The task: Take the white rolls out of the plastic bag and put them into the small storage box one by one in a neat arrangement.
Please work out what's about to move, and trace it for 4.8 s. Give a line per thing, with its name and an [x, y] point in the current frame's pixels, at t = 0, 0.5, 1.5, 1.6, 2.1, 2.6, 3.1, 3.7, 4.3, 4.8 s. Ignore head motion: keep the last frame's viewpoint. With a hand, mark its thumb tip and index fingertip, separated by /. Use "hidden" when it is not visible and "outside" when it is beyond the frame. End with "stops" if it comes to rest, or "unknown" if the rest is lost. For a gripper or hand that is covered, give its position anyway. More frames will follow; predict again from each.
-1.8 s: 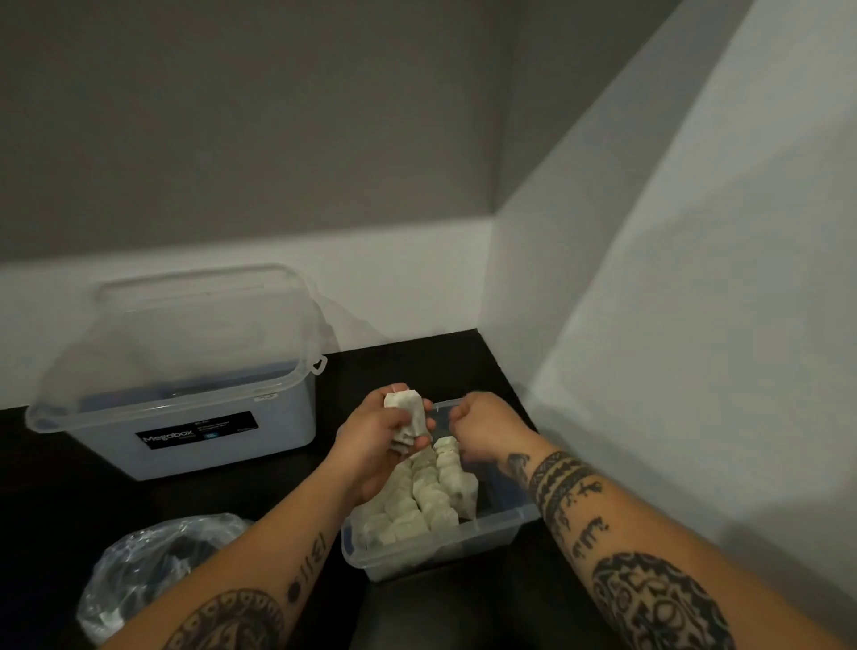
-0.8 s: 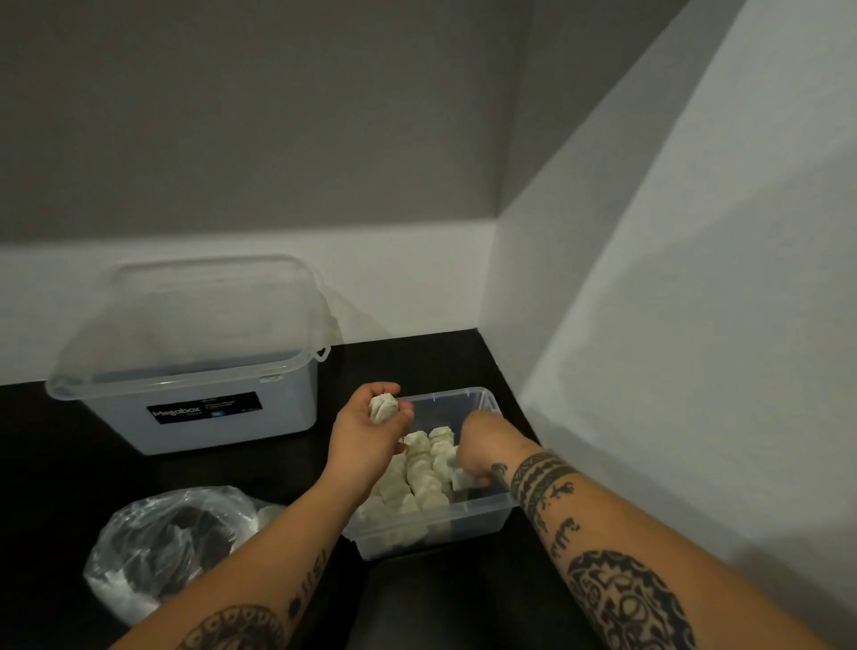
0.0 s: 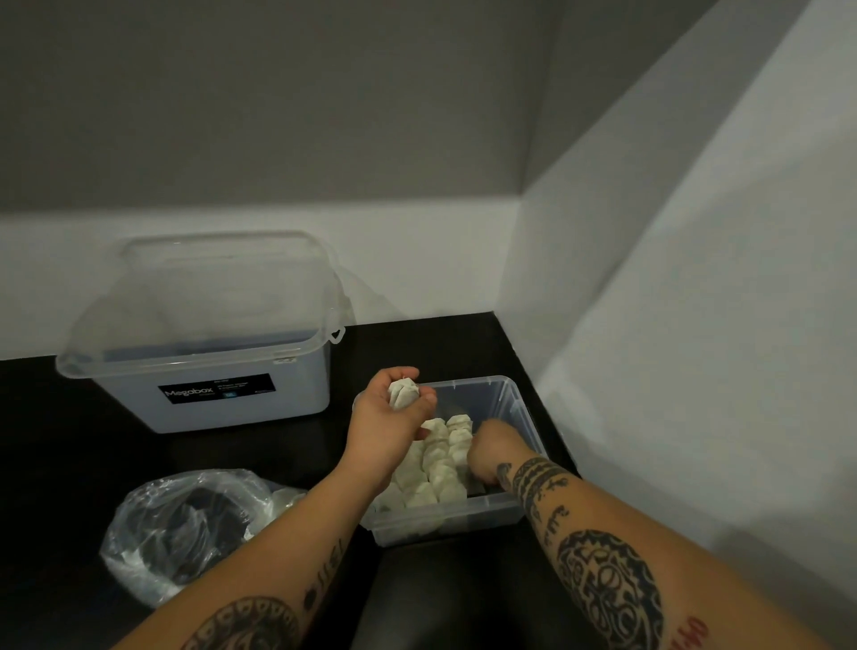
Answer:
bunch of white rolls: [403, 393] [423, 397] [403, 386] [402, 387] [405, 389] [426, 396] [427, 396] [412, 398] [412, 397] [433, 388]
white roll: hidden hidden [473, 435] [469, 453] [474, 468] [479, 483] [479, 483] hidden hidden hidden
white roll: hidden hidden hidden hidden hidden hidden [463, 405] [477, 477] [480, 484] [484, 490]
left hand: [430, 393]/[417, 372] [433, 403]/[425, 368] [416, 378]/[418, 368] [416, 376]/[417, 368] [417, 379]/[420, 371] [436, 386]/[433, 374] [455, 390]/[450, 384] [423, 383]/[429, 380] [420, 387]/[425, 375] [439, 387]/[436, 364]
right hand: [478, 454]/[476, 450] [477, 407]/[469, 407] [474, 417]/[470, 415] [479, 434]/[471, 423] [483, 473]/[481, 459] [467, 400]/[465, 403] [464, 380]/[461, 383] [495, 468]/[483, 457] [489, 479]/[489, 467] [463, 402]/[462, 399]

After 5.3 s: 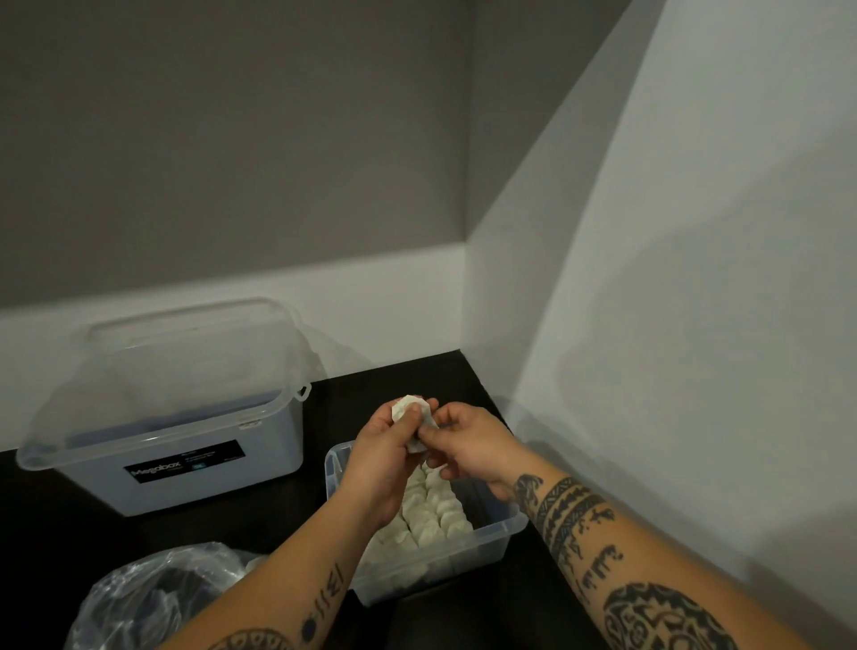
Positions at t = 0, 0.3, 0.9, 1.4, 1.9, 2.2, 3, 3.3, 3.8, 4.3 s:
bunch of white rolls: [412, 418] [436, 405] [464, 434] [491, 399] [481, 409] [481, 410] [479, 409] [457, 414] [451, 454] [467, 464]
white roll: hidden hidden [446, 422] [465, 464] [466, 466] [464, 464] [460, 463] [460, 463] hidden hidden
left hand: [416, 410]/[425, 402] [427, 409]/[442, 405] [438, 411]/[444, 411] [455, 451]/[454, 449] [461, 453]/[460, 455] [458, 445]/[461, 442] [454, 437]/[462, 436] [449, 392]/[450, 383] [448, 436]/[444, 433] [462, 454]/[465, 457]
right hand: [417, 423]/[419, 425] [428, 402]/[432, 407] [460, 425]/[455, 427] [491, 389]/[485, 388] [479, 399]/[474, 411] [479, 400]/[474, 413] [476, 401]/[472, 409] [448, 407]/[453, 383] [486, 404]/[483, 399] [480, 417]/[474, 416]

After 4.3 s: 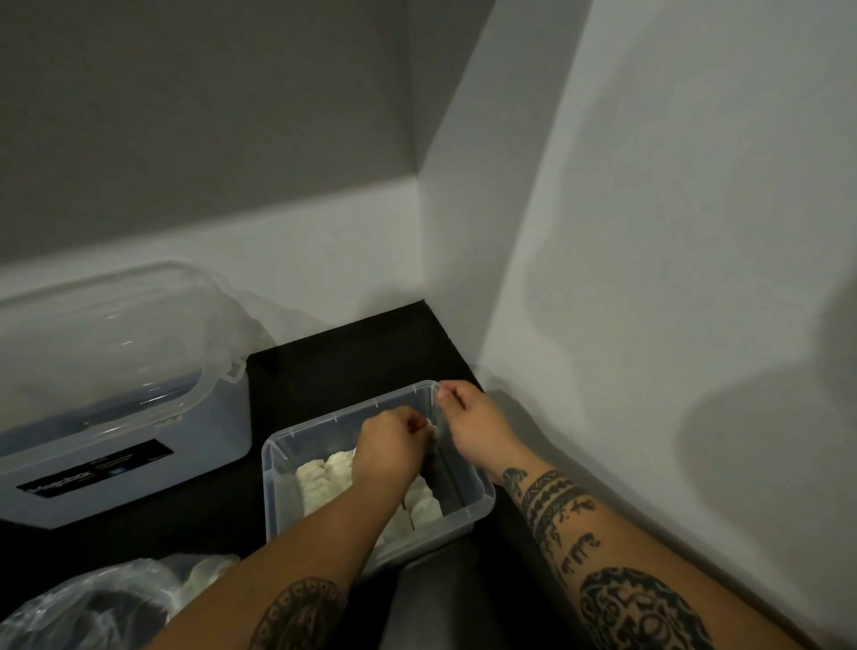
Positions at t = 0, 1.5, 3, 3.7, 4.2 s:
clear plastic bag: [100, 610] [100, 610] outside outside outside
white roll: hidden hidden [147, 603] [38, 609] [35, 589]
left hand: [425, 424]/[428, 427] [66, 465]/[82, 451] [149, 621]/[165, 563] [40, 638]/[66, 575] [29, 592]/[54, 570]
right hand: [441, 384]/[436, 382] [111, 485]/[125, 464] [162, 608]/[166, 582] [20, 630]/[42, 585] [69, 560]/[81, 566]

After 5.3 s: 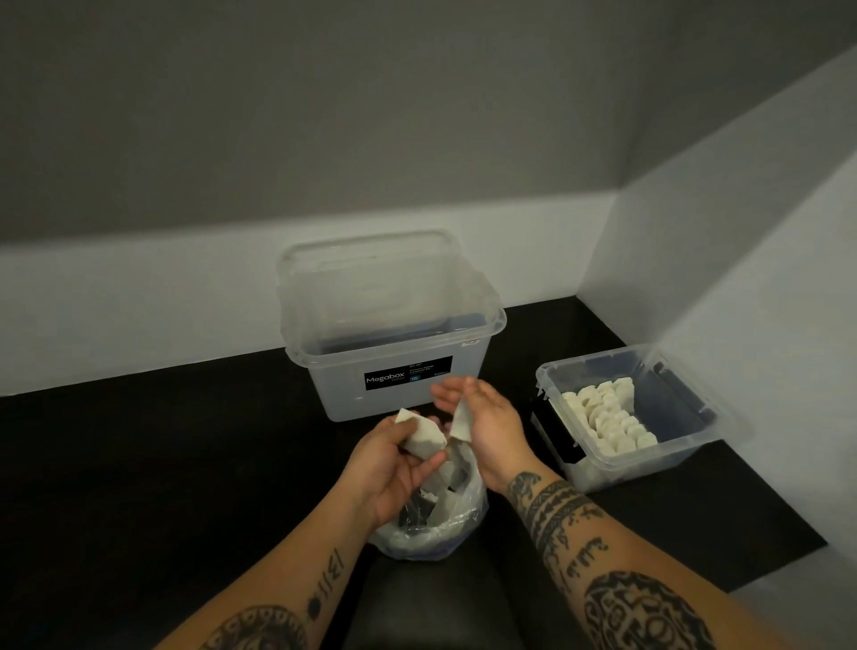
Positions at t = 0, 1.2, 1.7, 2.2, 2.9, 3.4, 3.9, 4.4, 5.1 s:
clear plastic bag: [431, 507] [431, 507] [431, 507] [431, 507] [421, 494] [427, 484] stops
white roll: [420, 433] [426, 401] [458, 420] hidden hidden hidden hidden hidden hidden
bunch of white rolls: [462, 421] [459, 435] [477, 423] [502, 426] [490, 464] [475, 466] [457, 467] [468, 453] [499, 451]
white roll: hidden hidden hidden [443, 478] [447, 492] [422, 440] [432, 434] [447, 402] [476, 429]
left hand: [418, 422]/[427, 419] [409, 397]/[438, 393] [449, 420]/[454, 426] [414, 418]/[420, 425] [444, 495]/[441, 490] [428, 437]/[425, 430] [424, 424]/[447, 421] [443, 397]/[441, 400] [477, 425]/[483, 419]
right hand: [468, 381]/[442, 383] [473, 409]/[465, 401] [498, 372]/[470, 382] [505, 379]/[498, 375] [468, 469]/[475, 465] [461, 403]/[462, 412] [446, 407]/[429, 423] [466, 393]/[448, 407] [501, 377]/[440, 407]

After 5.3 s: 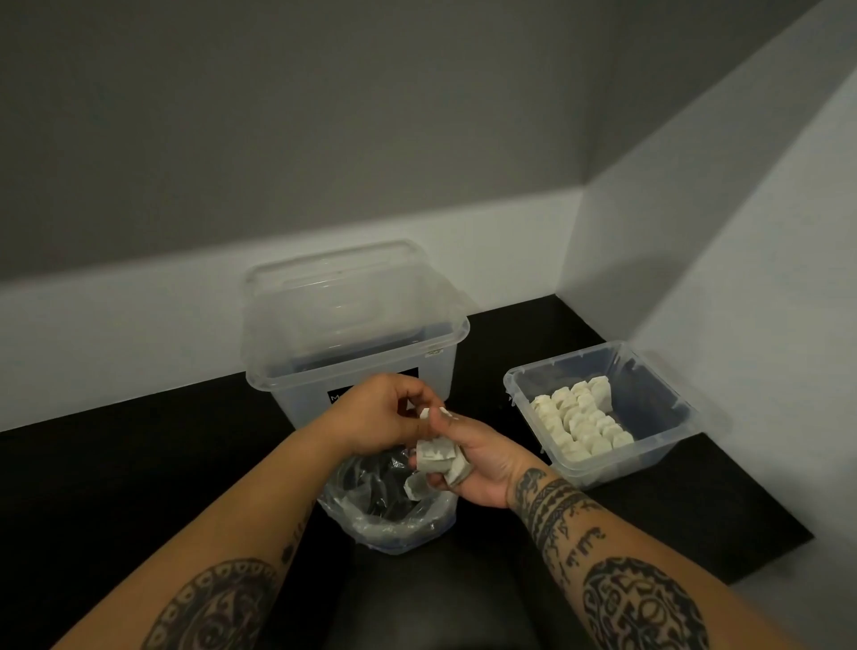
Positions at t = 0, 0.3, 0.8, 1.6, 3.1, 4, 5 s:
clear plastic bag: [388, 501] [388, 501] [394, 493] [382, 472] stops
bunch of white rolls: [443, 458] [460, 439] [453, 476] [428, 415] [681, 347] stops
white roll: [418, 487] [418, 487] [423, 484] [393, 414] [634, 377] [608, 396] [661, 384]
left hand: [439, 429]/[446, 411] [405, 428]/[411, 423] [422, 492]/[420, 480] [388, 422]/[389, 391] [616, 361]/[621, 360] [597, 384]/[602, 389] [660, 323]/[657, 321]
right hand: [421, 411]/[402, 416] [439, 413]/[429, 405] [434, 473]/[431, 461] [394, 427]/[399, 424] [657, 332]/[651, 331] [666, 328]/[657, 329] [657, 345]/[640, 335]

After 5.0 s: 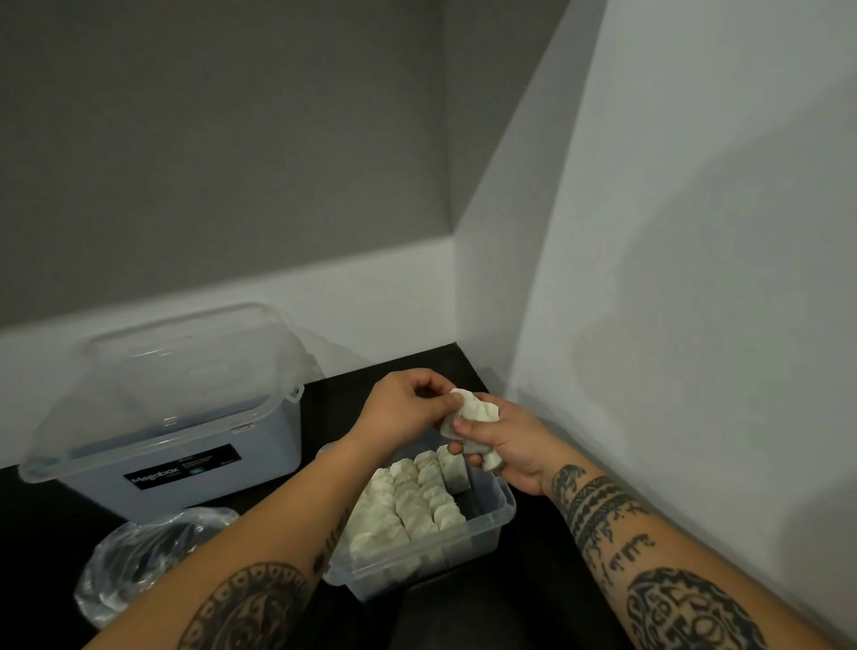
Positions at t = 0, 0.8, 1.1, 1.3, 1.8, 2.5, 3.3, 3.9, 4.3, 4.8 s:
bunch of white rolls: [481, 430] [507, 423] [508, 428] [507, 427] [499, 427] [490, 446] [510, 434] [503, 431] [485, 433] [487, 432]
white roll: [463, 406] [451, 467] [460, 476] [460, 469] [459, 476] [459, 476] hidden hidden hidden hidden
white roll: hidden hidden hidden hidden hidden [463, 412] [463, 475] [461, 485] stops
left hand: [459, 396]/[457, 394] [442, 452]/[442, 452] [454, 463]/[452, 463] [456, 456]/[451, 456] [455, 438]/[449, 447] [458, 397]/[457, 395] [457, 461]/[455, 462] [451, 434]/[452, 437] [485, 422]/[482, 417] [464, 396]/[458, 389]
right hand: [447, 423]/[444, 408] [490, 395]/[488, 397] [491, 401]/[489, 400] [491, 401]/[490, 400] [486, 389]/[481, 394] [459, 406]/[451, 411] [485, 413]/[489, 399] [491, 386]/[486, 390] [483, 385]/[457, 396] [463, 407]/[454, 410]

